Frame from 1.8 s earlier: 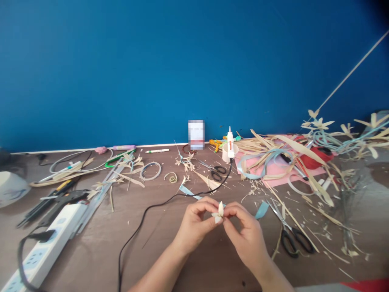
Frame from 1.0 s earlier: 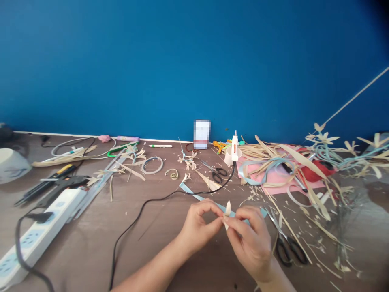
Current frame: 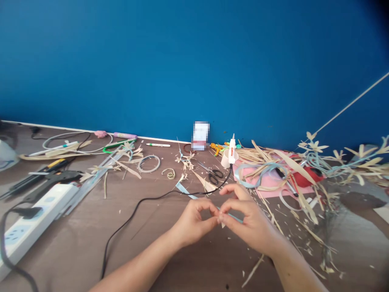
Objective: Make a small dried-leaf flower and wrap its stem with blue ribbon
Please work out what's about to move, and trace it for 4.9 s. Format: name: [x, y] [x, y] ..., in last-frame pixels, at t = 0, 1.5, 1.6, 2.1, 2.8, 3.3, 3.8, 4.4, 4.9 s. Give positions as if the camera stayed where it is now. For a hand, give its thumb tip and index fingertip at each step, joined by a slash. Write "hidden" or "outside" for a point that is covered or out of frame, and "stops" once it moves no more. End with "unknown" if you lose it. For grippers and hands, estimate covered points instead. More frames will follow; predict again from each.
small dried-leaf flower: [221, 218] [204, 184] [203, 183] [206, 187] [207, 188] [207, 187] [208, 189] [208, 190] [210, 195]
white hot glue gun: [232, 151] [249, 163] [248, 175] [248, 210] [244, 210] [243, 212] [244, 213] [246, 212] [247, 214]
left hand: [223, 218]/[221, 221] [206, 188]/[205, 190] [204, 188]/[203, 189] [209, 194]/[207, 193] [211, 196]/[209, 195] [209, 196]/[207, 195] [210, 198]/[208, 196] [211, 198]/[207, 195] [213, 201]/[210, 199]
right hand: [222, 214]/[222, 219] [240, 179]/[237, 168] [242, 188]/[239, 179] [244, 219]/[239, 237] [239, 218]/[237, 231] [238, 221]/[238, 232] [238, 222]/[239, 232] [243, 222]/[241, 244] [249, 221]/[243, 235]

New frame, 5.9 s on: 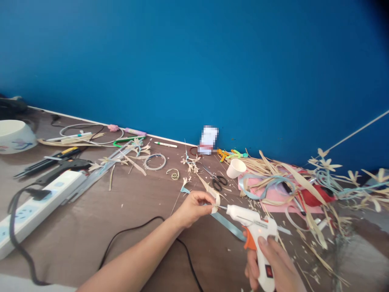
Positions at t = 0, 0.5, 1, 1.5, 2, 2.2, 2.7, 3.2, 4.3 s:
white hot glue gun: [255, 228] [258, 228] [256, 228] [258, 230] [257, 239] [258, 237] [256, 236] [253, 238] [248, 248]
right hand: [258, 233]/[249, 240] [261, 235]/[252, 244] [259, 233]/[251, 242] [260, 238]/[252, 252] [251, 245]/[243, 260] [253, 241]/[241, 249] [249, 243]/[239, 250] [246, 247]/[239, 252] [239, 256]/[238, 252]

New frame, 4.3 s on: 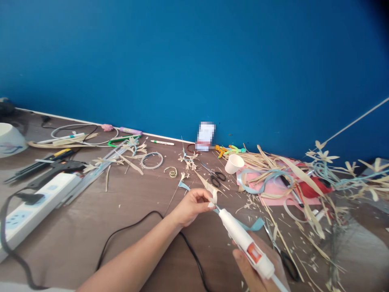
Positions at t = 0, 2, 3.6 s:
right hand: [238, 251]/[237, 247] [239, 248]/[236, 245] [237, 242]/[235, 238]

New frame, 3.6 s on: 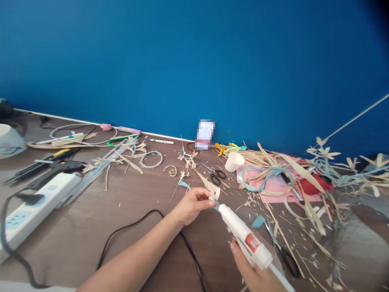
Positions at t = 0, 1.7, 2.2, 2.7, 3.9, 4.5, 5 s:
small dried-leaf flower: [215, 196] [214, 196] [214, 197] [212, 193] [207, 185] stops
white hot glue gun: [245, 237] [246, 240] [247, 242] hidden [249, 155] [243, 157] [239, 159]
left hand: [216, 205]/[213, 201] [216, 206]/[212, 202] [216, 206]/[213, 201] [215, 202]/[211, 199] [208, 192]/[206, 190] stops

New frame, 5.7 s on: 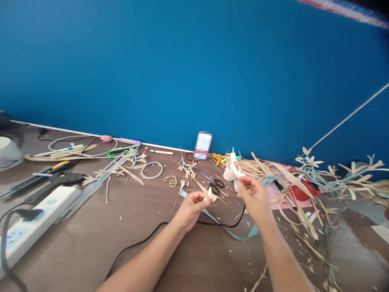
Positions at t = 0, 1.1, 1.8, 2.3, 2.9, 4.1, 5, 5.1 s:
small dried-leaf flower: [209, 196] [214, 201] [215, 205] [213, 198] [213, 202] [256, 272] outside outside
left hand: [212, 202]/[209, 201] [214, 205]/[213, 205] [213, 207]/[216, 207] [213, 203]/[211, 203] [216, 209]/[214, 203] [255, 269]/[269, 271] outside outside
right hand: [237, 182]/[238, 180] [214, 205]/[214, 206] [217, 207]/[215, 209] [214, 210]/[213, 205] [216, 209]/[215, 212] [233, 203]/[230, 201] [240, 178]/[240, 181] [244, 178]/[243, 181]

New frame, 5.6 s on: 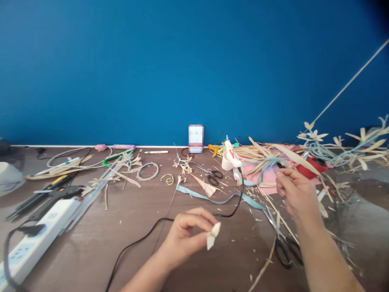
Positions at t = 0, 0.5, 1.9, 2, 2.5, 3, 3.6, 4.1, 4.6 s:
small dried-leaf flower: [213, 235] [214, 216] [208, 215] [209, 215] [209, 216] [209, 214] [208, 213] [209, 214] [203, 207]
small dried-leaf petal: hidden hidden hidden hidden hidden hidden [235, 214] [215, 217] [210, 208]
left hand: [216, 241]/[219, 238] [214, 220]/[214, 221] [207, 220]/[209, 221] [207, 220]/[209, 221] [209, 221]/[210, 222] [209, 219]/[210, 221] [210, 216]/[210, 217] [210, 218]/[209, 217] [204, 211]/[202, 210]
right hand: [276, 172]/[276, 173] [261, 175]/[249, 168] [272, 165]/[265, 160] [270, 174]/[261, 170] [274, 180]/[262, 173] [250, 182]/[248, 182] [235, 209]/[236, 210] [215, 218]/[216, 215] [208, 214]/[210, 211]

